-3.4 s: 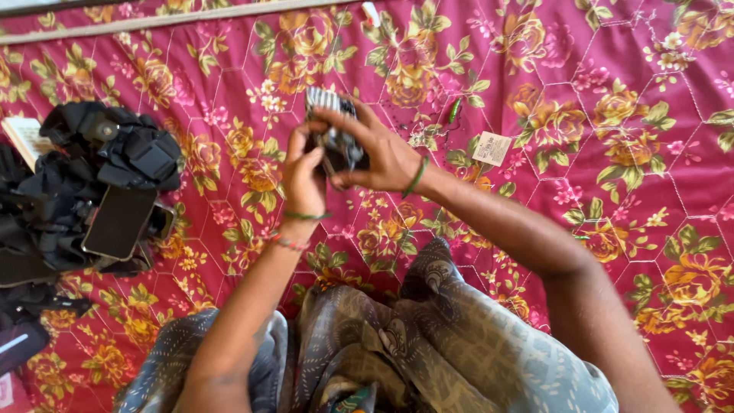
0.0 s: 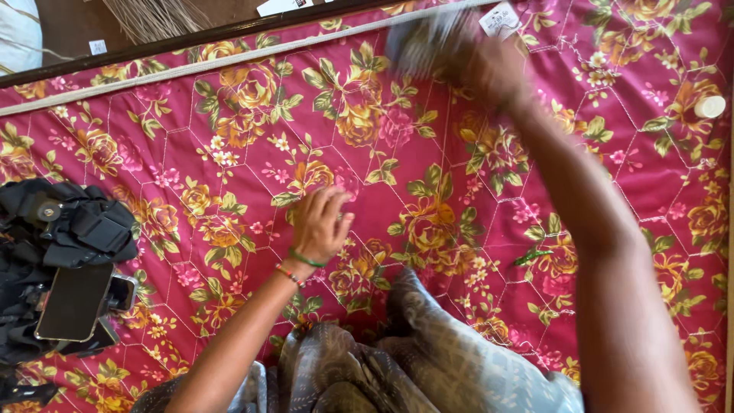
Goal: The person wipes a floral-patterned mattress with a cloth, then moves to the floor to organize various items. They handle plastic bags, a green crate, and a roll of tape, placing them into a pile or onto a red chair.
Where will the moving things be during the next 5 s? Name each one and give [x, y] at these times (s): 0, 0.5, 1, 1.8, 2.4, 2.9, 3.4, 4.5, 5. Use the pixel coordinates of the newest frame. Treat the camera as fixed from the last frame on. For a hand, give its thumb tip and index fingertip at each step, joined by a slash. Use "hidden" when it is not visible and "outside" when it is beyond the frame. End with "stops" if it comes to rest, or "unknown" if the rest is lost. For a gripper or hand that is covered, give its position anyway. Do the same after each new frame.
black-and-white checked cloth: [434, 44] [406, 140] [481, 106] [625, 124] outside [554, 289] outside outside [691, 133]
left hand: [349, 210]/[345, 193] [395, 158]/[395, 111] [460, 158]/[489, 119] [596, 110]/[632, 98] [457, 228]/[481, 232] [441, 199]/[468, 203] [440, 202]/[483, 196] [433, 204]/[479, 199] [437, 194]/[476, 200]
right hand: [452, 67]/[440, 43] [425, 159]/[400, 149] [471, 148]/[474, 131] [613, 146]/[623, 130] outside [525, 283]/[542, 283] outside outside [633, 152]/[661, 120]

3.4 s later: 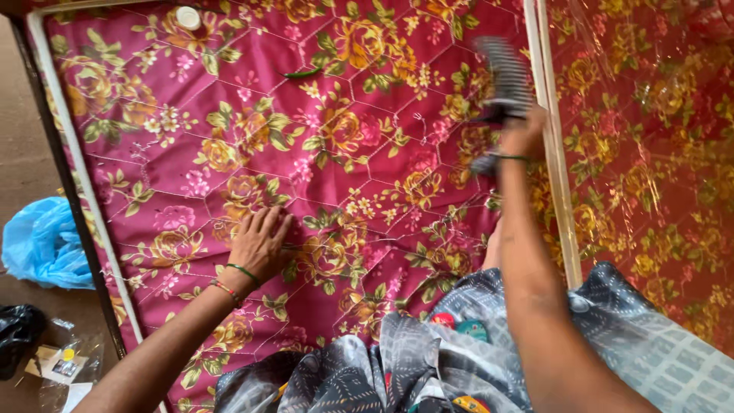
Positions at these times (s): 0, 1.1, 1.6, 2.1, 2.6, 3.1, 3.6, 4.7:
black-and-white checked cloth: [502, 92] [530, 57] [212, 30] [360, 3] [138, 32] [81, 71] [20, 202] [38, 320]
white bottle cap: [188, 18] [188, 18] [188, 18] [188, 18] [118, 62] hidden hidden hidden
left hand: [295, 252]/[287, 213] [298, 257]/[291, 214] [289, 250]/[293, 215] [247, 252]/[220, 202] [237, 235]/[220, 199] [240, 235]/[220, 200] [178, 271]/[154, 263] [126, 332]/[115, 330]
right hand: [516, 102]/[516, 103] [503, 84]/[534, 61] [237, 74]/[203, 56] [376, 11]/outside [173, 46]/[134, 23] [122, 81]/[87, 57] [87, 210]/[35, 202] [94, 299]/[46, 303]

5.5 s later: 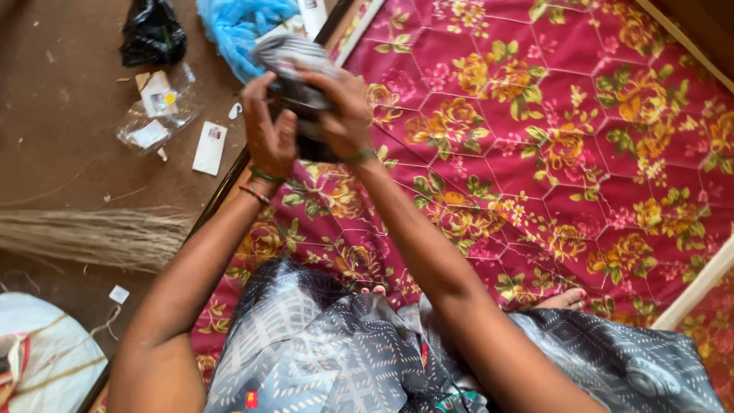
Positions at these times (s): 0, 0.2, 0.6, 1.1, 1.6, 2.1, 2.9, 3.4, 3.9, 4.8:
black-and-white checked cloth: [298, 83] [528, 141] [459, 100] [685, 180] outside [633, 11] outside [726, 38] outside [725, 33]
left hand: [292, 113]/[271, 79] [377, 177]/[386, 131] [370, 195]/[387, 144] [353, 163]/[377, 145] [491, 179]/[528, 125] [500, 159]/[527, 120] [505, 149]/[523, 121] [507, 150]/[528, 119] [507, 145]/[532, 121] [410, 104]/[419, 81]
right hand: [326, 107]/[310, 78] [531, 162]/[537, 146] [450, 147]/[451, 119] [689, 219]/[708, 194] [728, 297]/outside [623, 46]/[639, 21] outside [706, 65]/[732, 39] outside [669, 96]/[697, 53]

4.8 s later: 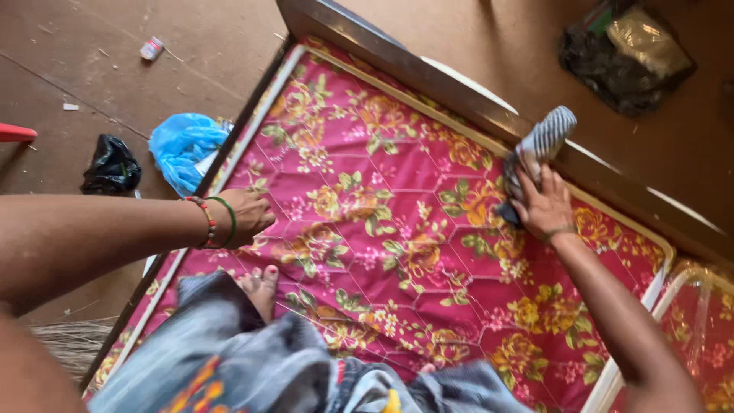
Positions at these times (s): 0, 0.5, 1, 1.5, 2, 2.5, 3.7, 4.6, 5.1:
black-and-white checked cloth: [539, 149] [482, 112] [214, 38] [454, 159] [259, 36] [257, 89] [247, 106] [15, 302] [186, 192]
left hand: [248, 245]/[262, 222] [287, 193]/[297, 137] [292, 190]/[300, 145] [292, 185]/[293, 134] [124, 66]/[107, 53] [86, 103]/[76, 94] [106, 282]/[99, 280] [8, 347]/[14, 344] [99, 331]/[101, 333]
right hand: [513, 202]/[522, 167] [436, 125]/[457, 111] [238, 56]/[224, 30] [417, 183]/[436, 166] [267, 42]/[259, 31] [251, 124]/[260, 123] [266, 126]/[261, 121] [45, 285]/[18, 281] [204, 184]/[183, 181]

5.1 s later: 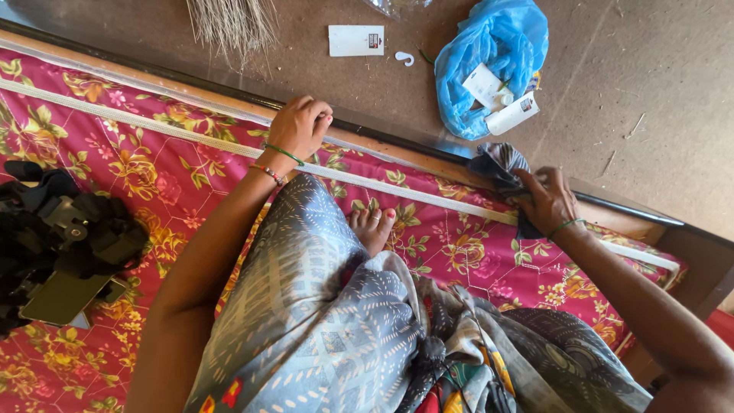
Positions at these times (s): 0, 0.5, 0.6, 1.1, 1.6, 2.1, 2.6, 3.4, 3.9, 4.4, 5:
black-and-white checked cloth: [502, 172] [431, 154] [401, 146] [318, 19] [364, 123] [237, 90] [209, 1] outside [94, 48] [296, 110] [157, 71]
left hand: [327, 117]/[324, 117] [323, 113]/[320, 110] [314, 109]/[312, 107] [238, 30]/[232, 14] [195, 92]/[159, 85] [184, 96]/[160, 95] [174, 100]/[151, 93] [165, 98]/[144, 94] [172, 96]/[153, 92] [168, 96]/[156, 95] [178, 97]/[158, 100]
right hand: [517, 200]/[519, 173] [447, 177]/[438, 171] [413, 169]/[408, 162] [324, 40]/[343, 22] [395, 160]/[384, 154] [265, 119]/[256, 114] [263, 59]/[247, 44] outside [170, 83]/[111, 69] [335, 142]/[320, 139] [219, 93]/[170, 78]

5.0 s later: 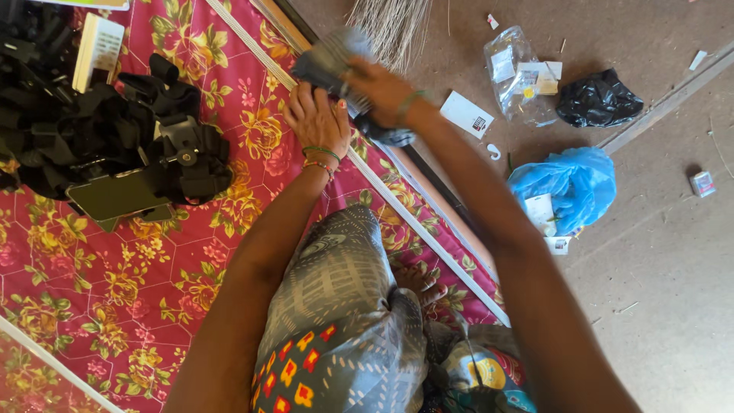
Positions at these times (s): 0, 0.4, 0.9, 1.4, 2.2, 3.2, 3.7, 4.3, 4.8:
black-and-white checked cloth: [338, 69] [442, 185] [425, 167] [473, 116] [672, 318] outside outside [606, 345] [597, 372]
left hand: [343, 100]/[324, 91] [342, 98]/[326, 86] [325, 92]/[323, 89] [316, 90]/[323, 89] [453, 166]/[448, 162] [454, 201]/[455, 196] [456, 200]/[457, 196] [457, 204]/[459, 199] [462, 206]/[462, 202]
right hand: [371, 113]/[345, 81] [449, 222]/[445, 218] [419, 196]/[403, 188] [484, 116]/[496, 80] [651, 336]/[657, 331] outside/[659, 412] outside [613, 348]/[616, 345] [575, 374]/[574, 376]

